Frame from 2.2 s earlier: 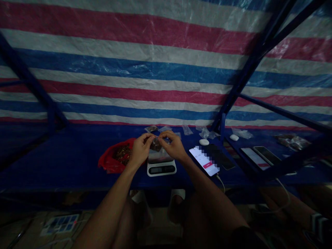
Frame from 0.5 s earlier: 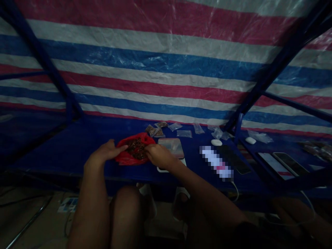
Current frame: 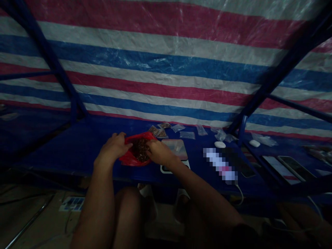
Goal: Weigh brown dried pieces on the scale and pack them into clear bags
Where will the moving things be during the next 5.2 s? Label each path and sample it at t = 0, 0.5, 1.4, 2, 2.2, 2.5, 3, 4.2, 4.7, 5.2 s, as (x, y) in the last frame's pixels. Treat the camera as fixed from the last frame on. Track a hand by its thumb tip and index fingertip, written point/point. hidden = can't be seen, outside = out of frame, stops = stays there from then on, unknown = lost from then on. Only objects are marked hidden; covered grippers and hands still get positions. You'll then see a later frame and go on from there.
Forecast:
red plastic bag of dried pieces: (137, 150) (139, 148) (143, 148) stops
right hand: (148, 150)/(146, 148) (147, 149)/(145, 146) (153, 141)/(150, 142) (176, 142)/(174, 141) (177, 142)/(174, 141) (177, 143)/(174, 140) (180, 136)/(176, 135) (186, 132)/(183, 134) (184, 132)/(180, 131) (149, 149)/(147, 148)

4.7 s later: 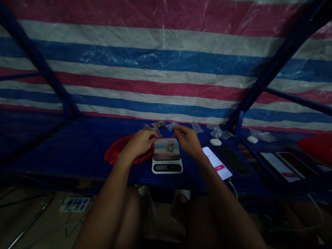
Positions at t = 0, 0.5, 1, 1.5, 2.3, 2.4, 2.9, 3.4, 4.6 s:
left hand: (155, 138)/(159, 140) (137, 152)/(142, 148) (135, 149)/(139, 148) (135, 148)/(139, 147) (146, 145)/(148, 146) (150, 144)/(152, 145) (166, 141)/(168, 140) (171, 142)/(174, 143) (169, 139)/(173, 140)
right hand: (175, 130)/(171, 129) (140, 149)/(138, 148) (142, 147)/(138, 146) (144, 145)/(140, 145) (170, 143)/(167, 142) (170, 143)/(167, 142) (174, 137)/(170, 135) (179, 134)/(177, 136) (178, 144)/(175, 144)

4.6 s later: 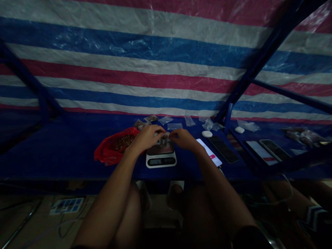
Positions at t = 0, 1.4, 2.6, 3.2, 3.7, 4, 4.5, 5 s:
right hand: (172, 138)/(168, 138) (164, 146)/(163, 146) (165, 134)/(164, 136) (167, 130)/(167, 132) (168, 130)/(168, 134) (168, 133)/(166, 136) (166, 135)/(165, 136) (156, 144)/(154, 144)

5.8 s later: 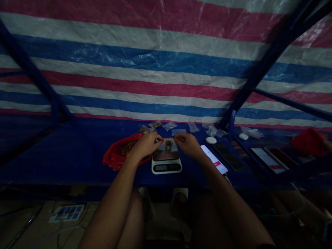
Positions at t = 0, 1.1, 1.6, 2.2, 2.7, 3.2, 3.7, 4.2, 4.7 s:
small clear zip bag: (170, 126) (170, 126) (170, 126) (170, 126) (170, 126) (170, 126) (170, 125) (164, 125) (157, 129)
right hand: (175, 139)/(173, 140) (175, 140)/(171, 140) (175, 138)/(171, 138) (182, 132)/(181, 133) (180, 131)/(178, 131) (185, 130)/(182, 130) (176, 123)/(176, 124) (173, 121)/(172, 121) (162, 129)/(160, 128)

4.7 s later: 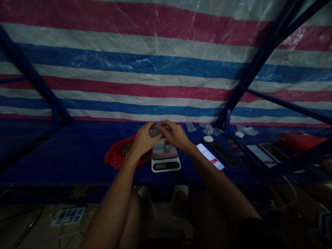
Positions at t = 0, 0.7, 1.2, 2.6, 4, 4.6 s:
small clear zip bag: (156, 129) (159, 143) (160, 142) (156, 131) stops
left hand: (162, 133)/(159, 124) (161, 148)/(162, 138) (164, 148)/(164, 139) (162, 133)/(160, 127) (139, 143)/(134, 150) (148, 155)/(150, 153)
right hand: (161, 129)/(158, 128) (175, 145)/(171, 136) (168, 147)/(166, 142) (172, 133)/(172, 122) (167, 134)/(167, 138) (162, 134)/(163, 140)

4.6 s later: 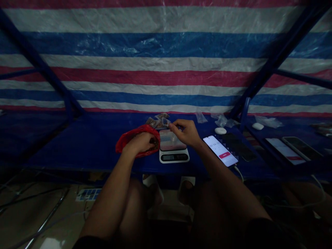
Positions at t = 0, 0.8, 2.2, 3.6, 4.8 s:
pinch of brown dried pieces: (154, 141) (175, 137) stops
left hand: (155, 146)/(157, 144) (155, 135)/(158, 134) (180, 131)/(182, 130) (133, 133)/(133, 130) (137, 128)/(138, 128)
right hand: (170, 125)/(170, 130) (179, 121)/(180, 129) (184, 123)/(183, 126) (152, 143)/(148, 145) (149, 134)/(146, 136)

